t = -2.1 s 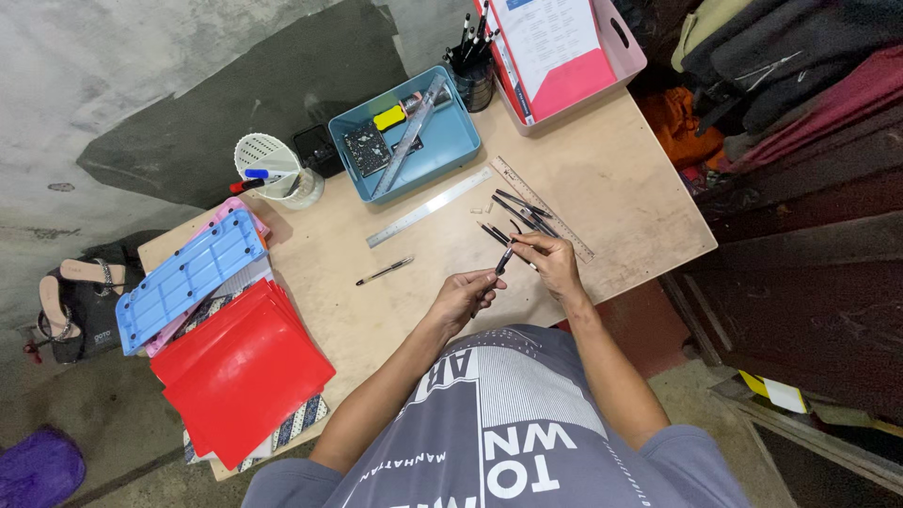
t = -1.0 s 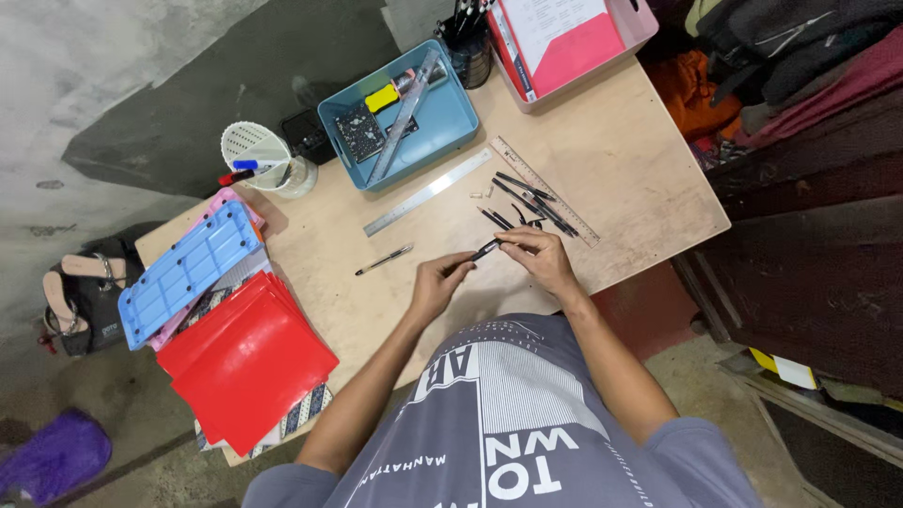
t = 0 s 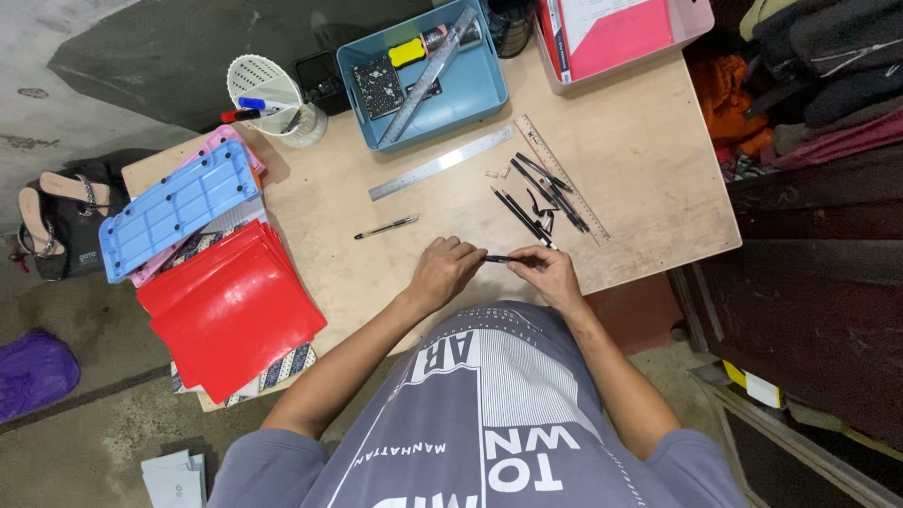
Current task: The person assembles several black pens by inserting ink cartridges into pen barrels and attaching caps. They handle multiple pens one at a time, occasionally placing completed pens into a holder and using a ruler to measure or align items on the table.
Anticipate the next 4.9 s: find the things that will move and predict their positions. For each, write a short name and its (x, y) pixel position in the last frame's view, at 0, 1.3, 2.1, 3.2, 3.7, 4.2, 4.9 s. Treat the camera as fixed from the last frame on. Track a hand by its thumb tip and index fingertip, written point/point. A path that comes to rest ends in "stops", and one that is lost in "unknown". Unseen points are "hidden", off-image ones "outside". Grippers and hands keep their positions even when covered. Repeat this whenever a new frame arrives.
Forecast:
black pen: (491, 258) (459, 234) (275, 117) (278, 105) (278, 105) hidden hidden
left hand: (480, 264)/(482, 254) (426, 236)/(425, 228) (263, 117)/(250, 107) (316, 128)/(293, 102) (335, 274)/(321, 250) (356, 284)/(342, 261) (447, 270)/(441, 246)
right hand: (511, 266)/(511, 257) (490, 239)/(484, 230) (409, 198)/(408, 183) (404, 207)/(403, 195) (406, 262)/(409, 246) (444, 270)/(447, 254) (561, 267)/(564, 252)

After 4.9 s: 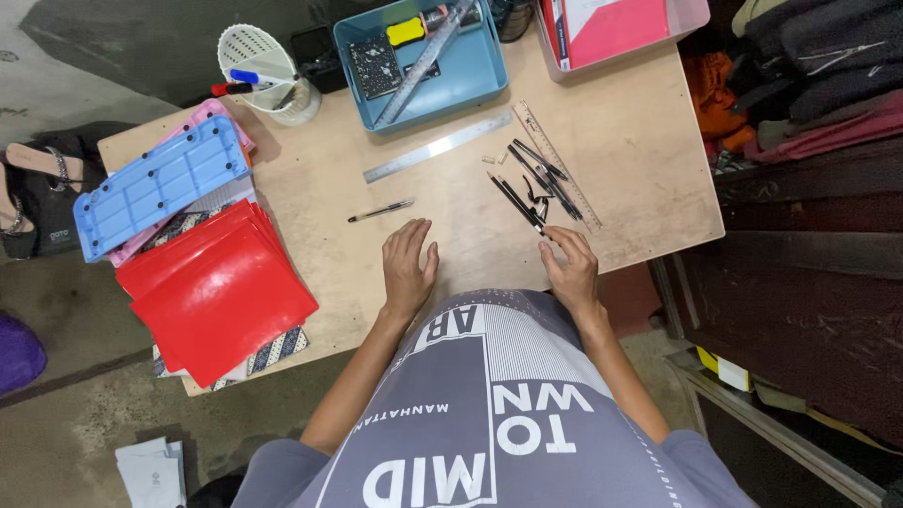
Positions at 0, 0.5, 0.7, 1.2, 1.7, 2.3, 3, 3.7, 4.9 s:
black pen: (540, 159) (540, 159) (540, 159) (540, 159) (540, 159) (549, 172) (551, 168) (525, 241) (442, 254)
left hand: (434, 246)/(427, 223) (497, 234)/(501, 213) (503, 234)/(508, 211) (512, 226)/(522, 199) (532, 177)/(539, 156) (533, 159)/(532, 157) (539, 153)/(539, 153) (515, 242)/(519, 232) (432, 262)/(433, 251)
right hand: (543, 243)/(546, 229) (576, 240)/(579, 228) (567, 242)/(570, 229) (558, 239)/(563, 229) (575, 183)/(578, 174) (567, 173)/(569, 162) (572, 165)/(573, 159) (549, 239)/(547, 233) (462, 249)/(460, 242)

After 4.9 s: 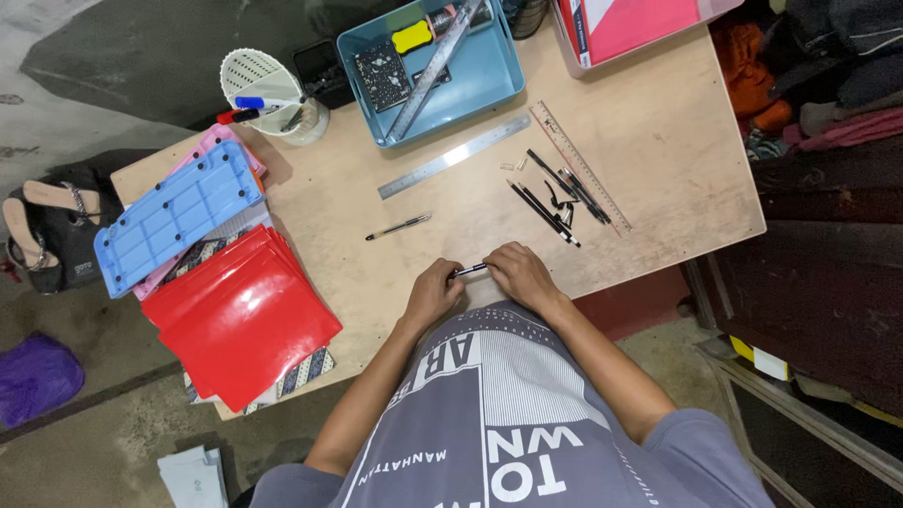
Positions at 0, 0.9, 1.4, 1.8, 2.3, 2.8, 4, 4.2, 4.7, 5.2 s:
black pen: (468, 270) (453, 259) (457, 255) (475, 243) (546, 254) (561, 258) (548, 252) (535, 257) (488, 274) (478, 273)
small clear pen tip: (506, 167) hidden hidden hidden (574, 201) (584, 206) (572, 219) (554, 248) hidden hidden
left hand: (459, 281)/(460, 270) (445, 269)/(445, 263) (448, 266)/(448, 258) (464, 256)/(470, 249) (541, 254)/(555, 252) (557, 261)/(572, 262) (545, 251)/(559, 253) (530, 264)/(533, 262) (479, 285)/(487, 269) (469, 287)/(479, 265)
right hand: (490, 268)/(488, 260) (507, 170)/(505, 166) (502, 180)/(498, 168) (527, 238)/(525, 230) (602, 208)/(599, 196) (608, 214)/(604, 200) (585, 235)/(581, 224) (571, 263)/(568, 252) (518, 283)/(515, 273) (508, 279)/(503, 267)

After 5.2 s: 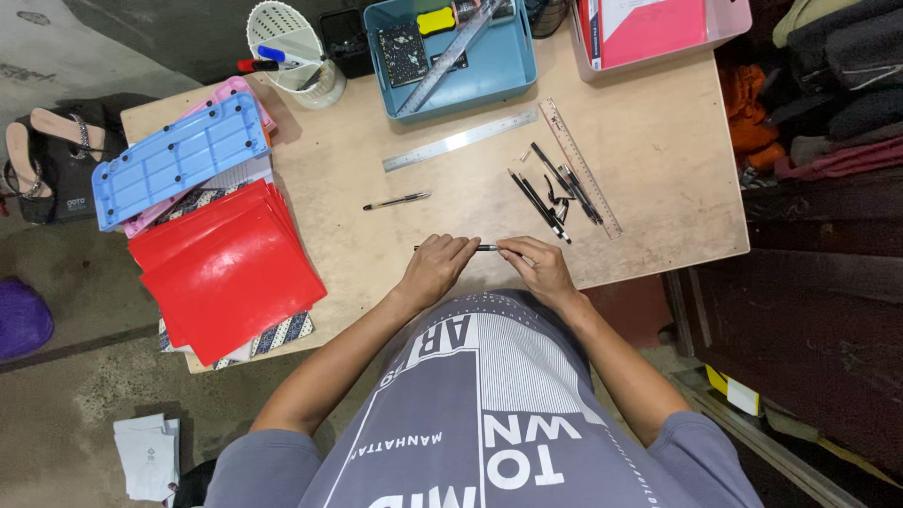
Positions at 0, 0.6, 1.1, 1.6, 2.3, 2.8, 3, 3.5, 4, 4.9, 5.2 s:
black pen: (473, 247) (477, 247) (443, 253) (474, 244) (503, 201) (502, 206) (503, 206) (490, 225) (528, 215) (551, 231) (550, 231)
black pen cap: hidden hidden hidden hidden hidden hidden hidden (576, 217) (580, 190) (581, 199) (583, 197)
left hand: (463, 258)/(475, 237) (473, 255)/(480, 240) (440, 261)/(442, 250) (474, 250)/(475, 239) (501, 208)/(502, 196) (502, 211)/(502, 200) (502, 213)/(502, 202) (492, 230)/(493, 220) (526, 222)/(532, 222) (557, 221)/(570, 228) (558, 220)/(570, 228)
right hand: (502, 255)/(498, 242) (505, 251)/(503, 240) (525, 261)/(527, 247) (542, 247)/(545, 233) (554, 217)/(560, 207) (556, 213)/(561, 206) (559, 206)/(563, 199) (565, 217)/(568, 209) (591, 188)/(589, 179) (591, 200)/(586, 190) (592, 199)/(587, 190)

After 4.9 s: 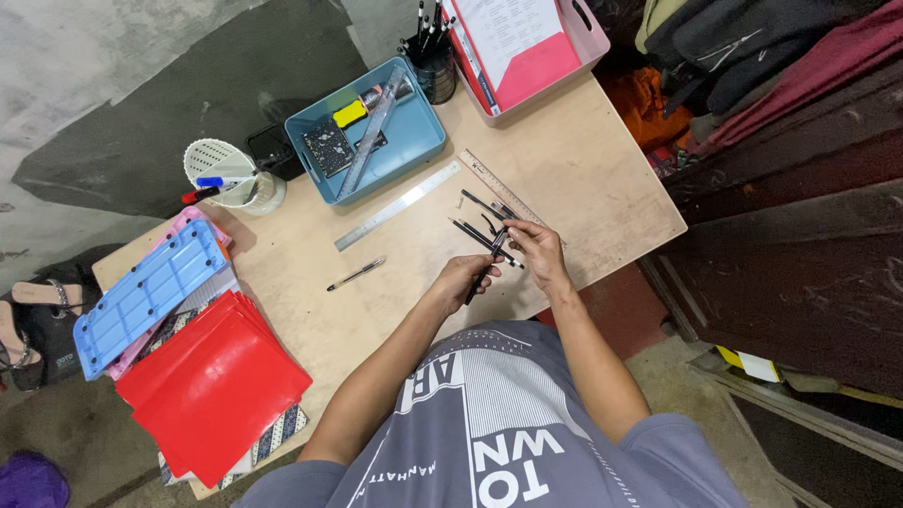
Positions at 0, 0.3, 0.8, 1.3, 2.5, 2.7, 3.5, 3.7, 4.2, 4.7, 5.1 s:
black pen: (485, 268) (484, 268) (483, 268) (460, 273) (439, 290) (433, 303) (394, 310) (372, 309) (326, 294) (246, 257) (200, 168)
black pen cap: (504, 233) (504, 231) (502, 233) (480, 267) (453, 276) (448, 293) (417, 302) (395, 304) (348, 292) (259, 246) (201, 151)
left hand: (487, 258)/(502, 261) (487, 257)/(502, 261) (485, 256)/(500, 260) (459, 280)/(461, 269) (438, 297)/(444, 283) (428, 311)/(435, 300) (371, 324)/(375, 313) (343, 318)/(347, 307) (287, 310)/(286, 294) (238, 267)/(233, 260) (207, 174)/(194, 165)
right hand: (512, 231)/(506, 224) (512, 231)/(506, 223) (511, 233)/(505, 225) (492, 268)/(488, 257) (462, 272)/(457, 258) (460, 298)/(452, 281) (429, 301)/(429, 291) (408, 305)/(409, 296) (372, 289)/(370, 280) (346, 259)/(341, 240) (355, 239)/(351, 230)

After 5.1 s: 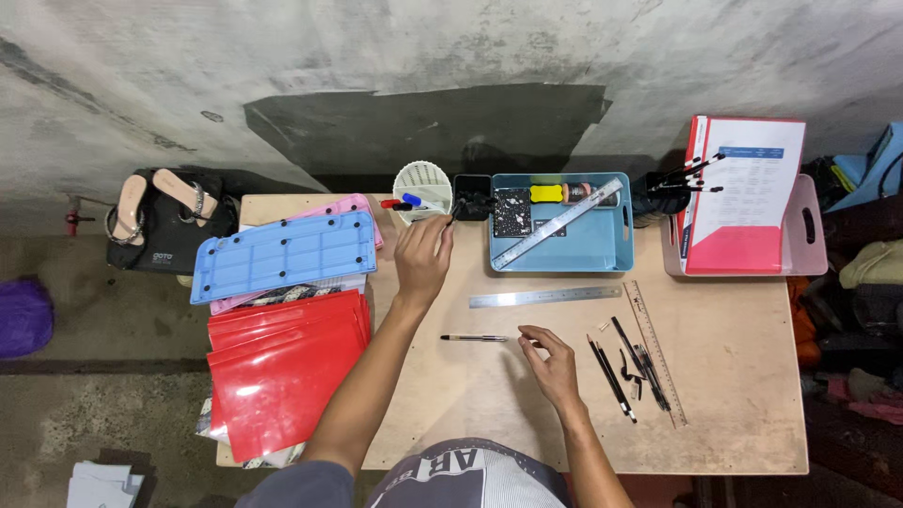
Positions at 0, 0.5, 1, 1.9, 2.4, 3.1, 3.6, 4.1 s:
left hand: (449, 229)/(446, 218) (467, 229)/(462, 207) (459, 315)/(455, 294) (471, 445)/(478, 423) (544, 459)/(549, 436) (619, 446)/(627, 425) (620, 429)/(627, 409) (609, 423)/(621, 398)
right hand: (522, 340)/(520, 327) (528, 342)/(527, 329) (517, 365)/(521, 346) (513, 482)/(546, 447) (605, 491)/(646, 463) (698, 492)/(721, 473) (680, 463)/(686, 448) (644, 440)/(647, 427)

